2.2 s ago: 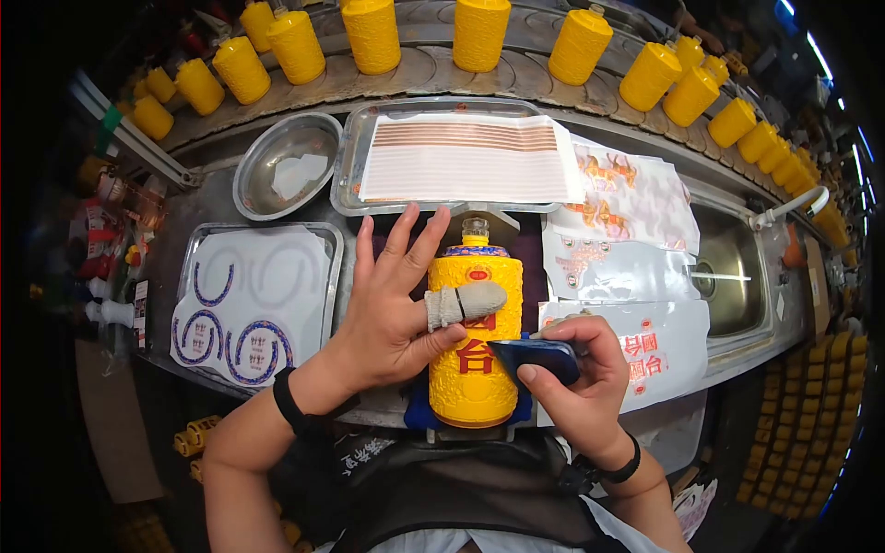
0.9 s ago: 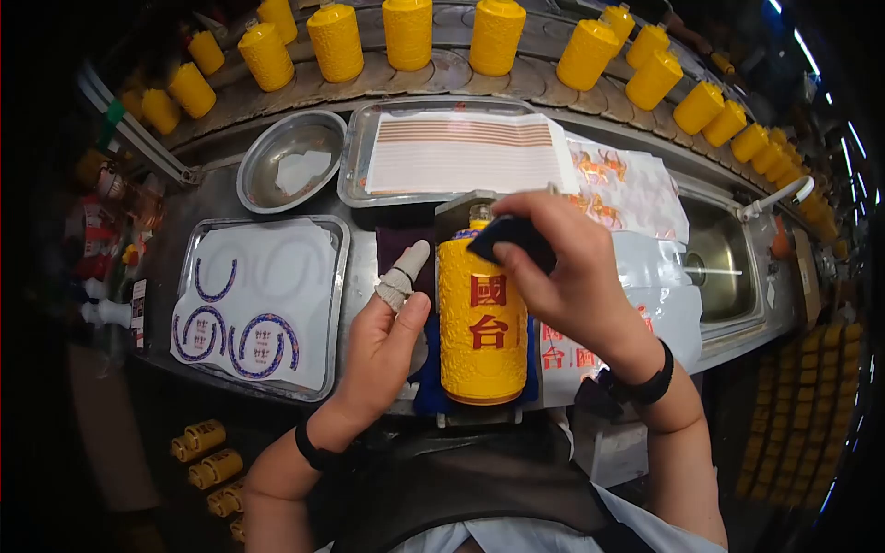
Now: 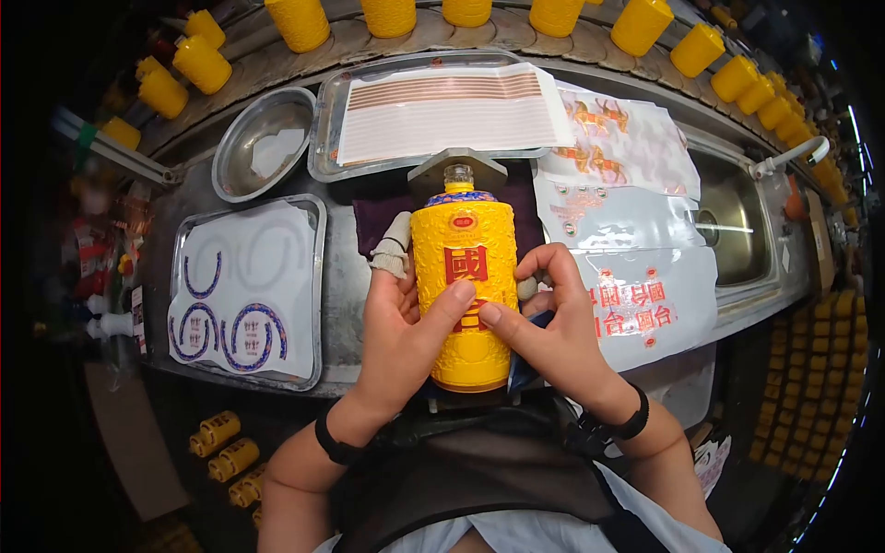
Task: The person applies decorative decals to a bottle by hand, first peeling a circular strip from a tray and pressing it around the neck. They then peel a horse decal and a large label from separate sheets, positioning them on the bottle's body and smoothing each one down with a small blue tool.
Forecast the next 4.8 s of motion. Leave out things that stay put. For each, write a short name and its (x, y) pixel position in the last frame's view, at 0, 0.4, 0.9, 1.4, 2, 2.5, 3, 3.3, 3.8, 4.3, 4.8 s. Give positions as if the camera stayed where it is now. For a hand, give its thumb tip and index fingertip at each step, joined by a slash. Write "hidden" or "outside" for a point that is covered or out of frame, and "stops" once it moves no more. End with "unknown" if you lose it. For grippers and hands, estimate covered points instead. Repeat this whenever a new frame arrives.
small blue scraper: (526, 353) (533, 350) (520, 320) (514, 279) (523, 284) (517, 298) (520, 300) (560, 272) (495, 256) (464, 374) (473, 379)
left hand: (468, 283)/(422, 220) (453, 266)/(409, 211) (471, 211)/(445, 181) (451, 215)/(426, 180) (447, 263)/(446, 215) (463, 292)/(466, 246) (437, 288)/(438, 234) (469, 327)/(480, 284) (450, 362)/(464, 319) (427, 341)/(438, 294) (421, 331)/(428, 284)
right hand: (486, 310)/(519, 277) (502, 294)/(527, 265) (491, 263)/(513, 233) (482, 212)/(506, 194) (497, 217)/(505, 199) (497, 228)/(504, 205) (496, 229)/(505, 205) (546, 207)/(541, 203) (495, 270)/(484, 244) (495, 401)/(464, 400) (499, 408)/(473, 409)

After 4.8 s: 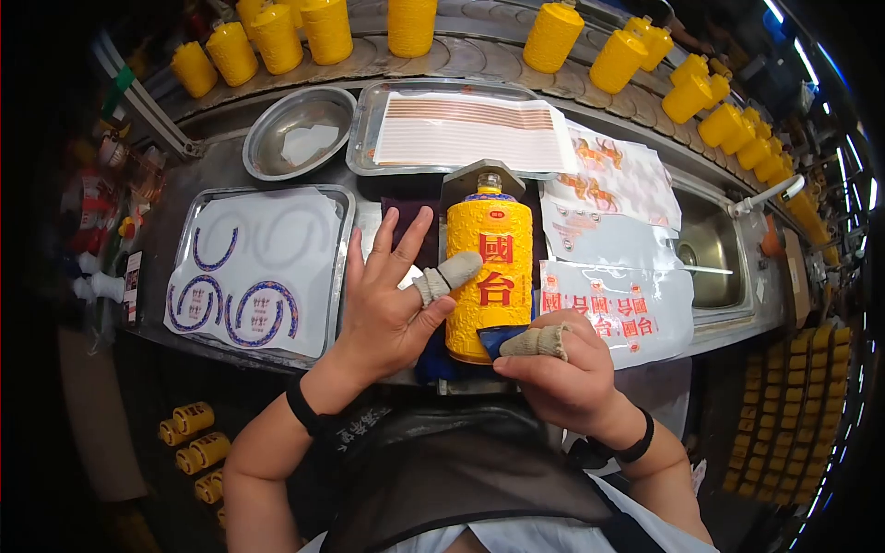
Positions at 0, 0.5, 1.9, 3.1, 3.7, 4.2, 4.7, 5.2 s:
small decal with round green emblem: hidden hidden (615, 227) (646, 235) (613, 317) (569, 327) (560, 357) (533, 381)
left hand: (456, 301)/(463, 264) (452, 301)/(438, 245) (449, 274)/(428, 227) (420, 270)/(408, 222) (597, 325)/(602, 264) (575, 340)/(579, 276) (566, 334)/(571, 266) (520, 398)/(517, 308)
right hand: (520, 371)/(505, 362) (514, 380)/(504, 369) (635, 255)/(624, 237) (643, 233)/(646, 228) (619, 325)/(627, 313) (592, 342)/(594, 344) (575, 369)/(584, 371) (548, 385)/(553, 374)

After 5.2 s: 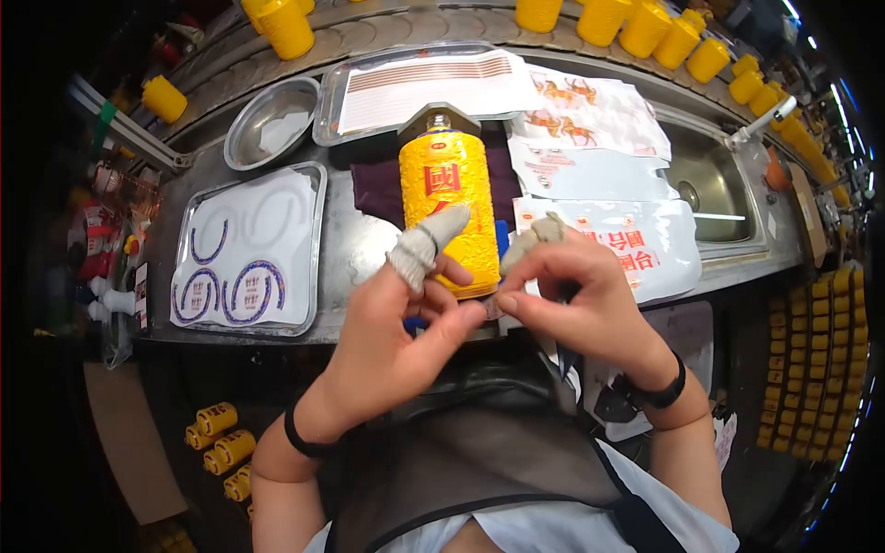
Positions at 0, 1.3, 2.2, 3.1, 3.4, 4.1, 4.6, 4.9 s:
small decal with round green emblem: (489, 306) (455, 265) stops
left hand: (474, 325)/(456, 224) (430, 258)/(423, 191) (436, 271)/(400, 205) (423, 271)/(396, 212) (418, 276)/(398, 217) (426, 278)/(400, 219) (416, 276)/(399, 222) (423, 281)/(399, 221)
right hand: (507, 309)/(512, 297) (487, 282)/(497, 276) (476, 276)/(499, 250) (491, 264)/(500, 245) (491, 265)/(502, 245) (480, 274)/(503, 247) (494, 265)/(505, 245) (482, 272)/(502, 243)

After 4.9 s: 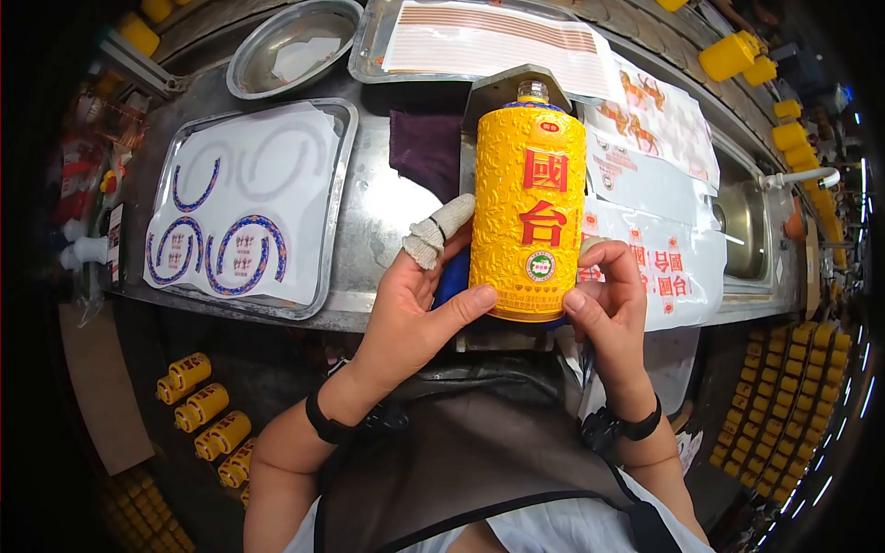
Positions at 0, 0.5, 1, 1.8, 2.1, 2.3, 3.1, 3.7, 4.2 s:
small blue scraper: (588, 359) (594, 355) hidden hidden hidden hidden hidden hidden (631, 262)
right hand: (564, 294)/(587, 261) (580, 288)/(584, 263) (584, 290)/(585, 263) (561, 297)/(581, 261) (561, 297)/(582, 261) (560, 297)/(582, 263) (545, 296)/(579, 264) (545, 298)/(580, 264) (650, 222)/(634, 220)

